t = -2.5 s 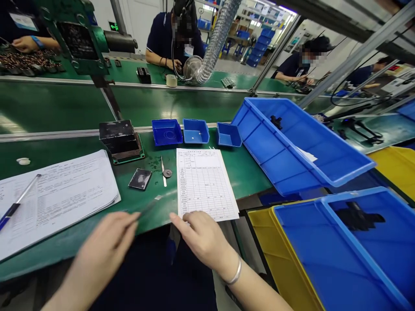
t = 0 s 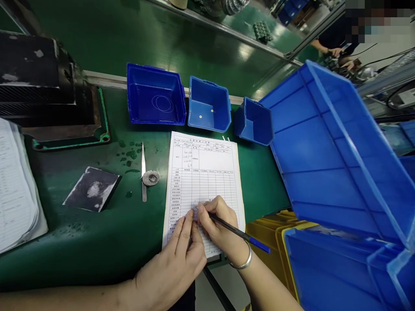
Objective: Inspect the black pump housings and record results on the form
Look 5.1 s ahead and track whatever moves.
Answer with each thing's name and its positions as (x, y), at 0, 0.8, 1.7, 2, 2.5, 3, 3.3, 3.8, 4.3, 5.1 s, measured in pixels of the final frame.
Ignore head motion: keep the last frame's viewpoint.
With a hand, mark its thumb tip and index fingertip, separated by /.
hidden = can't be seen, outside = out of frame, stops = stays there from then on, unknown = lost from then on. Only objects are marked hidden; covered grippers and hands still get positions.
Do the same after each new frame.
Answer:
black pen with blue cap: (233, 230) (235, 235) (259, 222) (250, 227) stops
left hand: (198, 262)/(199, 241) (199, 266)/(201, 238) (213, 269)/(213, 229) (213, 259)/(214, 225) (210, 256)/(213, 224) (209, 252)/(213, 223) stops
right hand: (200, 207)/(208, 215) (200, 211)/(209, 221) (226, 205)/(235, 213) (217, 208)/(228, 217) (217, 206)/(227, 216) (218, 206)/(227, 216) (218, 206)/(228, 216) (219, 207)/(230, 217) stops

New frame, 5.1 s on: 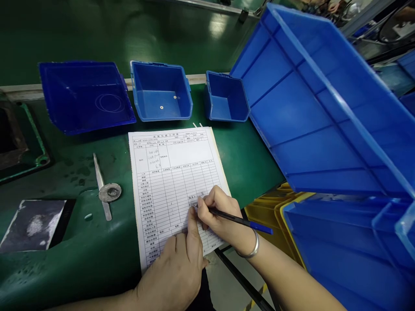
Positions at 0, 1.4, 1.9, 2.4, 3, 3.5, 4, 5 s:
black pen with blue cap: (234, 219) (236, 222) (237, 222) (235, 229) (234, 228) (235, 226) (237, 226) (239, 225)

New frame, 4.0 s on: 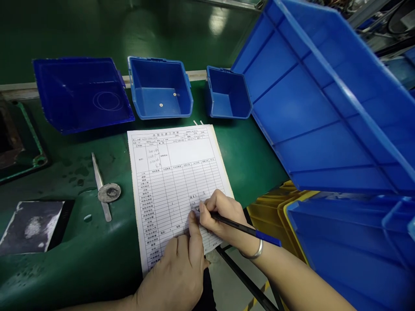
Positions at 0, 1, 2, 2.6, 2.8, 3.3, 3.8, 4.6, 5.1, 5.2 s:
left hand: (199, 252)/(199, 223) (201, 255)/(202, 225) (197, 252)/(202, 225) (200, 256)/(201, 221) stops

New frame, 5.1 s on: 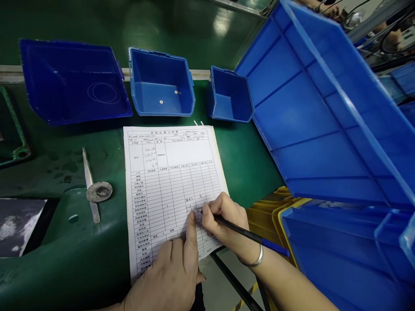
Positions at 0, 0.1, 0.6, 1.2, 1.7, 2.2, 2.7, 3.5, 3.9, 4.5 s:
black pen with blue cap: (244, 232) (244, 231) (250, 226) (250, 226) (248, 226) (251, 228) (251, 230) (251, 229) (249, 229) (271, 270)
white inspection form with table grid: (175, 193) (175, 193) (175, 193) (175, 193) (175, 193) (175, 193) (175, 193) (175, 193) (175, 193) (183, 209)
left hand: (193, 263)/(196, 225) (194, 263)/(196, 224) (193, 264)/(195, 226) (192, 265)/(197, 225) (193, 265)/(195, 228) (191, 262)/(195, 229) (193, 262)/(195, 227) (191, 261)/(198, 229) (188, 261)/(194, 229) (174, 267)/(193, 244)
right hand: (206, 206)/(219, 217) (206, 206)/(220, 217) (211, 202)/(224, 214) (211, 202)/(224, 213) (209, 203)/(222, 212) (212, 204)/(224, 215) (211, 205)/(225, 215) (210, 205)/(225, 215) (210, 205)/(225, 214) (257, 230)/(254, 237)

